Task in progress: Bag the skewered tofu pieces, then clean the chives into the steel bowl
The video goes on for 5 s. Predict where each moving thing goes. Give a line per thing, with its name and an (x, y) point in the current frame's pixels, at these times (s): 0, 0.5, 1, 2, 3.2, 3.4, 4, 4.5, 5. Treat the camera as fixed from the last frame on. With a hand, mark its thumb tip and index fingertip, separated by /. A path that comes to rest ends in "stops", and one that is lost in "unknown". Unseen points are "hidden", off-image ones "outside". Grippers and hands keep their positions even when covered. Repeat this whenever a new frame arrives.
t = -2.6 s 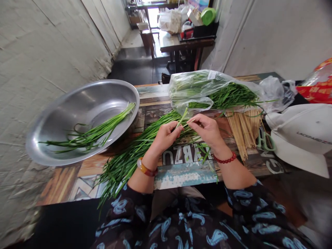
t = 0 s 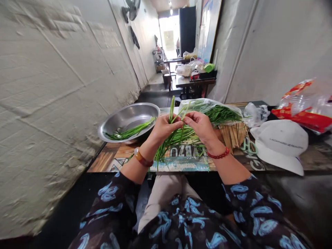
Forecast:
small bunch of green chives: (165, 137) (158, 149) (158, 149) (159, 152) (165, 129) (164, 130) (151, 136) stops
left hand: (186, 123)/(181, 124) (176, 136)/(174, 137) (177, 140)/(176, 142) (177, 143)/(176, 146) (162, 110)/(166, 113) (155, 107)/(159, 108) (132, 118)/(131, 116) stops
right hand: (183, 117)/(183, 118) (200, 121)/(199, 123) (196, 130)/(193, 131) (185, 135)/(185, 136) (180, 128)/(168, 129) (178, 126)/(161, 140) (184, 134)/(168, 153) (182, 140)/(173, 155) (179, 155)/(172, 151)

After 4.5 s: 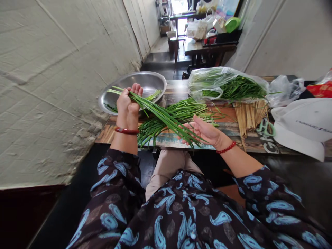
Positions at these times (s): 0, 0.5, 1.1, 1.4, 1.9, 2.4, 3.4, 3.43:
small bunch of green chives: (153, 109) (153, 109) (152, 110) (150, 109) (148, 111) (145, 110) (148, 86) (149, 85)
left hand: (128, 89)/(127, 86) (130, 88)/(129, 86) (127, 90)/(127, 88) (125, 90)/(126, 87) (126, 93)/(125, 92) (127, 94)/(127, 93) (122, 63)/(123, 62) (122, 59)/(123, 58)
right hand: (191, 116)/(179, 130) (185, 131)/(178, 127) (187, 128)/(181, 127) (191, 129)/(184, 123) (193, 128)/(189, 129) (189, 136)/(186, 137) (206, 124)/(200, 126) (206, 124)/(200, 127)

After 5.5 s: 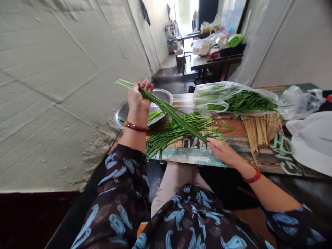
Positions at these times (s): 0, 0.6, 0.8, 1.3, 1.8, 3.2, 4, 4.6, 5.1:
small bunch of green chives: (163, 107) (152, 99) (155, 98) (154, 98) (157, 102) (160, 132) (191, 116) (181, 136) (175, 146)
left hand: (135, 83)/(137, 82) (128, 82)/(131, 81) (131, 81)/(131, 77) (130, 80)/(129, 78) (136, 75)/(138, 78) (171, 99)/(174, 99) (156, 136)/(161, 121) (187, 127)/(194, 129) (182, 135)/(185, 139)
right hand: (209, 144)/(204, 145) (216, 140)/(212, 136) (205, 136)/(201, 136) (195, 129)/(192, 125) (196, 131)/(189, 130) (206, 131)/(202, 127) (243, 85)/(233, 84) (194, 101)/(190, 107) (185, 118)/(180, 120)

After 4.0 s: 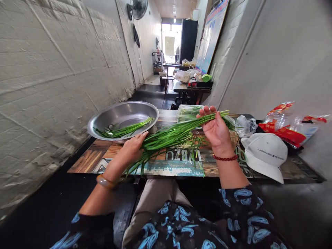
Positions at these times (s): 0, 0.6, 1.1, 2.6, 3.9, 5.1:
small bunch of green chives: (179, 129) (171, 146) (164, 157) (103, 179) (170, 143) (172, 145)
left hand: (142, 148)/(149, 134) (178, 138)/(182, 141) (171, 146)/(173, 150) (94, 158)/(99, 159) (179, 136)/(179, 140) (176, 145)/(175, 151)
right hand: (217, 110)/(210, 109) (183, 118)/(180, 122) (175, 130)/(169, 133) (163, 204)/(165, 206) (181, 132)/(179, 130) (194, 130)/(190, 129)

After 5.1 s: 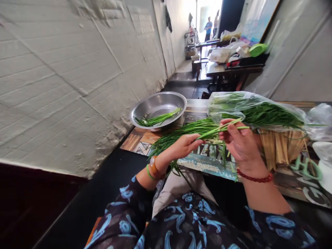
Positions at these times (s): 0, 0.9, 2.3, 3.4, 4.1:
small bunch of green chives: (197, 139) (204, 117) (198, 124) (194, 122) (194, 121)
left hand: (202, 140)/(200, 146) (208, 121)/(209, 124) (201, 124)/(199, 128) (199, 122)/(192, 126) (198, 122)/(193, 126)
right hand: (227, 125)/(222, 123) (195, 126)/(198, 130) (218, 120)/(218, 118) (217, 120)/(214, 120) (226, 118)/(223, 120)

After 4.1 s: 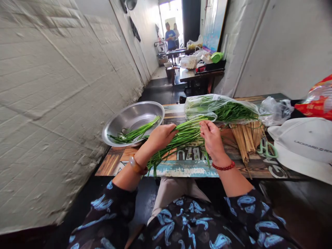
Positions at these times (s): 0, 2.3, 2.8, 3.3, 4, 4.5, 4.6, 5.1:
small bunch of green chives: (171, 132) hidden hidden (140, 142) (137, 131) stops
right hand: (200, 123)/(198, 125) (196, 146)/(199, 142) (196, 148)/(199, 143) (197, 148)/(199, 143) (198, 135)/(196, 134) (191, 127)/(187, 123) (192, 124)/(189, 118) (203, 118)/(199, 117)

